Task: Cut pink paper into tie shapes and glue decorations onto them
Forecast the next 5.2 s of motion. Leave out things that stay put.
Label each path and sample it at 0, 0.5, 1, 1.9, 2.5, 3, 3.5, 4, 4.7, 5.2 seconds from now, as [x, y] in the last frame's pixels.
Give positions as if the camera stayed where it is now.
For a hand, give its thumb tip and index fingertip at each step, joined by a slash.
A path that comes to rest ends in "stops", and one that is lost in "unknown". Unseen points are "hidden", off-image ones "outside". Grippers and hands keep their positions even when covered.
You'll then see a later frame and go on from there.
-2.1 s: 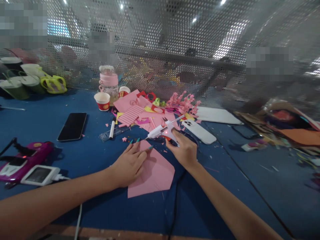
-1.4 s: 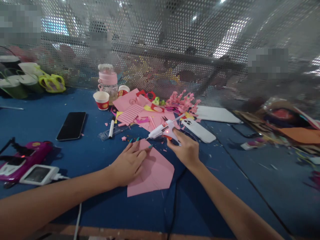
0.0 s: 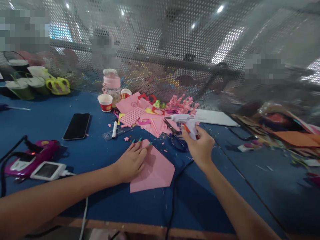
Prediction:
white hot glue gun: [187, 122] [164, 118] [142, 119] [118, 121] stops
pink cut paper sheet: [150, 169] [150, 169] [150, 169] [150, 169] [149, 166] [150, 174] [150, 176] [150, 177] [150, 176] [161, 178]
left hand: [144, 160]/[152, 149] [89, 96]/[95, 98] [110, 94]/[115, 94] [143, 131]/[145, 116] [144, 149]/[141, 140] [150, 155]/[149, 143] [151, 156]/[154, 143] [153, 157]/[155, 141] [151, 156]/[155, 141] [151, 152]/[149, 144]
right hand: [181, 129]/[184, 129] [159, 115]/[159, 126] [108, 122]/[109, 121] [154, 140]/[158, 143] [164, 135]/[163, 145] [164, 138]/[163, 141] [160, 139]/[161, 145] [159, 139]/[161, 145] [160, 139]/[161, 145] [166, 132]/[166, 133]

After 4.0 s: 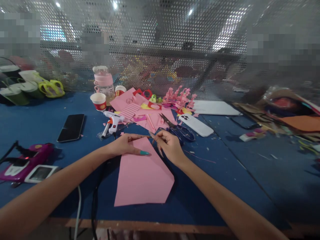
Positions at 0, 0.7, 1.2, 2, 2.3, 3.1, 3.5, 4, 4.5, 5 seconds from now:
pink cut paper sheet: [143, 175] [144, 174] [156, 175] [152, 174] [153, 175] [153, 175] [153, 175] [153, 175] [152, 176] [152, 179]
left hand: [147, 154]/[150, 138] [146, 153]/[150, 137] [146, 149]/[145, 141] [148, 162]/[144, 138] [149, 162]/[145, 139] [150, 162]/[144, 136] [151, 162]/[146, 138] [151, 162]/[148, 139] [149, 162]/[147, 140] [149, 162]/[146, 144]
right hand: [152, 135]/[156, 142] [153, 135]/[156, 141] [160, 128]/[160, 129] [158, 138]/[156, 139] [157, 139]/[155, 139] [159, 134]/[158, 135] [156, 138]/[155, 137] [158, 139]/[160, 134] [150, 153]/[158, 132] [148, 155]/[156, 134]

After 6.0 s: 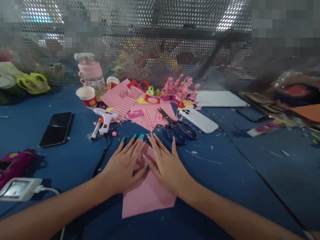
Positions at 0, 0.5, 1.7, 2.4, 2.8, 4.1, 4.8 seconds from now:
pink cut paper sheet: [149, 186] [149, 186] [147, 182] [147, 179] [148, 174] stops
left hand: [144, 167]/[144, 142] [143, 163]/[143, 139] [138, 153]/[147, 133] [145, 143]/[147, 139] [144, 135]/[146, 137] [146, 132]/[146, 133] [146, 136]/[148, 131]
right hand: [146, 157]/[148, 136] [145, 156]/[146, 136] [151, 154]/[157, 146] [155, 147]/[155, 137] [148, 146]/[149, 139] [150, 146]/[153, 136] [151, 146]/[154, 136]

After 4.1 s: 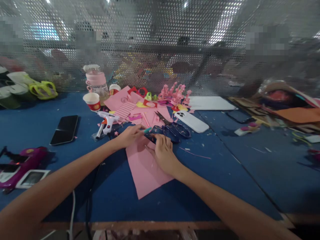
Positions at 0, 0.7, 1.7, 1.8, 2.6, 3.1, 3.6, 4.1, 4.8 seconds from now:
left hand: [145, 132]/[145, 133] [145, 136]/[147, 131] [142, 129]/[145, 132] [143, 130]/[145, 131] [147, 139]/[147, 132] [145, 131]/[146, 133] [143, 126]/[145, 132] [145, 133]/[148, 132] [144, 133]/[146, 131]

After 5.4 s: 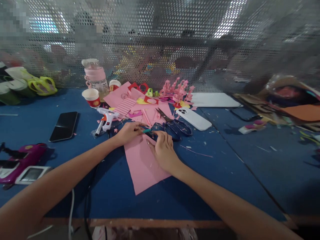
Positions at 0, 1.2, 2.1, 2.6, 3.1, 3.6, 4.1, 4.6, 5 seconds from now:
pink cut paper sheet: [145, 164] [145, 162] [145, 157] [149, 161] [148, 162] [148, 159] stops
left hand: [145, 132]/[147, 130] [142, 142]/[143, 125] [136, 134]/[133, 125] [138, 139]/[138, 125] [133, 138]/[138, 123] [134, 139]/[139, 125] stops
right hand: [149, 141]/[154, 133] [151, 140]/[153, 133] [145, 135]/[145, 137] [144, 136]/[145, 141] [138, 139]/[137, 142] [138, 139]/[140, 144] stops

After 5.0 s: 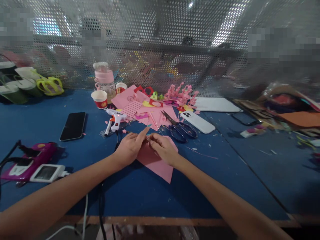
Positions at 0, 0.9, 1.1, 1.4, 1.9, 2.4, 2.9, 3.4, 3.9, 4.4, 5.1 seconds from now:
left hand: [144, 140]/[152, 126] [143, 139]/[147, 125] [142, 138]/[145, 124] [141, 138]/[144, 125] [141, 137]/[146, 130] [144, 140]/[144, 123] [143, 139]/[144, 123] [142, 136]/[141, 122] [142, 132]/[142, 122] [141, 141]/[140, 126] [144, 142]/[147, 125]
right hand: [148, 140]/[149, 144] [149, 140]/[151, 144] [148, 141]/[150, 144] [149, 141]/[150, 143] [149, 141]/[150, 143] [149, 139]/[150, 143] [149, 141]/[148, 143] [150, 142]/[149, 143] [152, 134]/[152, 141] [153, 129]/[156, 142] [149, 138]/[150, 145]

